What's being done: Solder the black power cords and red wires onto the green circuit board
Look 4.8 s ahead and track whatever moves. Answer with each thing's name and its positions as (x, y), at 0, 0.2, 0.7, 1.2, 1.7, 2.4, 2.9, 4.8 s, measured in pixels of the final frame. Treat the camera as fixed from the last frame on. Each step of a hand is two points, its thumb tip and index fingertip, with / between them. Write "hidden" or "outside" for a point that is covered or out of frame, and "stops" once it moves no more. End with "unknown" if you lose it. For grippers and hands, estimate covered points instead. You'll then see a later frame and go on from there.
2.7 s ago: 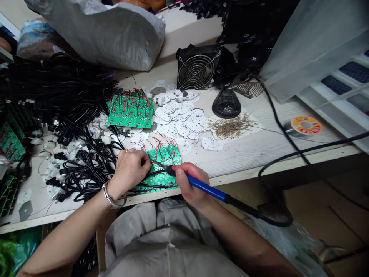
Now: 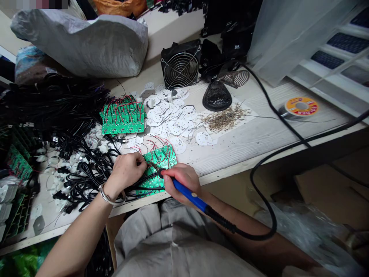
blue soldering iron: (187, 194) (194, 192) (206, 194) (208, 195) (208, 195) (206, 188) (206, 190) (219, 185)
black power cord: (110, 165) (110, 165) (110, 164) (110, 165) (110, 165) (82, 172) (82, 172) hidden
left hand: (142, 163)/(143, 167) (142, 163)/(143, 168) (143, 163)/(143, 167) (143, 163)/(143, 167) (143, 163)/(143, 167) (146, 159)/(140, 162) (89, 111)/(84, 117) unknown
right hand: (165, 175)/(160, 176) (170, 174)/(165, 174) (182, 174)/(176, 173) (183, 174)/(178, 171) (184, 175)/(178, 172) (190, 175)/(185, 170) (189, 175)/(185, 168) (203, 165)/(200, 158)

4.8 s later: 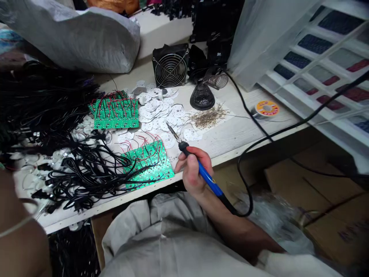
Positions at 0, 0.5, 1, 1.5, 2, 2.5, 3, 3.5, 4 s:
blue soldering iron: (203, 172) (202, 170) (197, 176) (175, 170) (172, 179) (173, 180) (173, 181) (173, 179) (178, 175)
black power cord: hidden (102, 162) (102, 165) (99, 163) (106, 180) (107, 178) (107, 177) (98, 166) (98, 162)
right hand: (190, 155)/(187, 149) (190, 156)/(187, 150) (183, 161)/(180, 155) (158, 162)/(156, 156) (158, 169)/(155, 166) (159, 169)/(156, 167) (159, 170)/(156, 167) (157, 169)/(155, 167) (166, 164)/(161, 156)

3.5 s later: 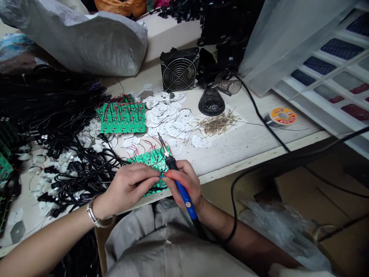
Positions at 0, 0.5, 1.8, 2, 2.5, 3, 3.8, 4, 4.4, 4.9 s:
blue soldering iron: (182, 190) (188, 187) (197, 191) (197, 191) (203, 190) (196, 186) (221, 177) stops
black power cord: (104, 175) (104, 170) stops
left hand: (157, 179)/(161, 179) (148, 159)/(148, 163) (149, 162)/(150, 166) stops
right hand: (165, 178)/(162, 176) (174, 174)/(170, 166) (172, 170)/(172, 177) (173, 170)/(172, 176) (177, 168)/(174, 172) (172, 167)/(171, 174) (200, 155)/(196, 153) stops

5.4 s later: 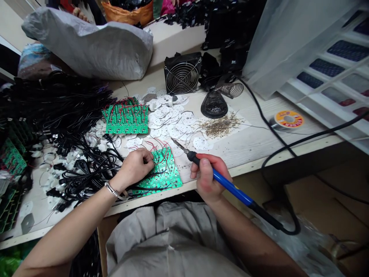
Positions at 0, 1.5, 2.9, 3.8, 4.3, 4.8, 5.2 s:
blue soldering iron: (223, 181) (223, 179) (192, 178) (214, 182) (224, 196) (217, 197) (208, 191)
black power cord: hidden (52, 115) (112, 177) (112, 175) (112, 174) (114, 171) (114, 170)
left hand: (150, 162)/(149, 167) (64, 124)/(65, 118) (173, 164)/(175, 162) (163, 167)/(164, 169) (161, 162)/(162, 166) (160, 158)/(161, 162) (160, 158)/(161, 162)
right hand: (202, 158)/(196, 157) (207, 156)/(202, 153) (178, 162)/(177, 162) (199, 165)/(195, 163) (205, 175)/(200, 171) (195, 172)/(190, 176) (187, 169)/(185, 176)

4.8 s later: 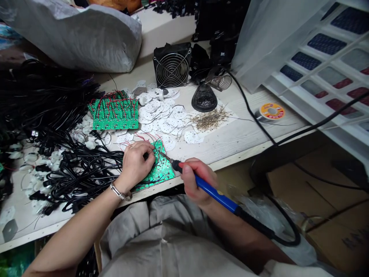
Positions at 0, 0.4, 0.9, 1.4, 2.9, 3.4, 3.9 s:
blue soldering iron: (206, 188) (198, 183) (208, 186) (204, 184) (210, 186) (200, 182) (190, 183)
right hand: (185, 166)/(181, 169) (178, 163)/(176, 170) (185, 163)/(181, 166) (184, 163)/(179, 166) (188, 163)/(183, 163) (180, 161)/(176, 165) (172, 163)/(171, 167)

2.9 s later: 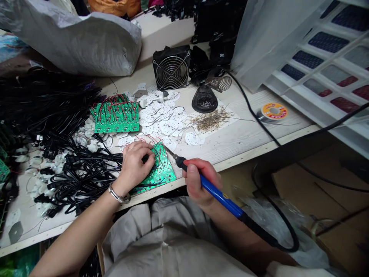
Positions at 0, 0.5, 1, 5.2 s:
blue soldering iron: (211, 189) (201, 184) (191, 185) hidden
right hand: (188, 165)/(183, 165) (180, 163)/(177, 167) (173, 165)/(172, 170) unknown

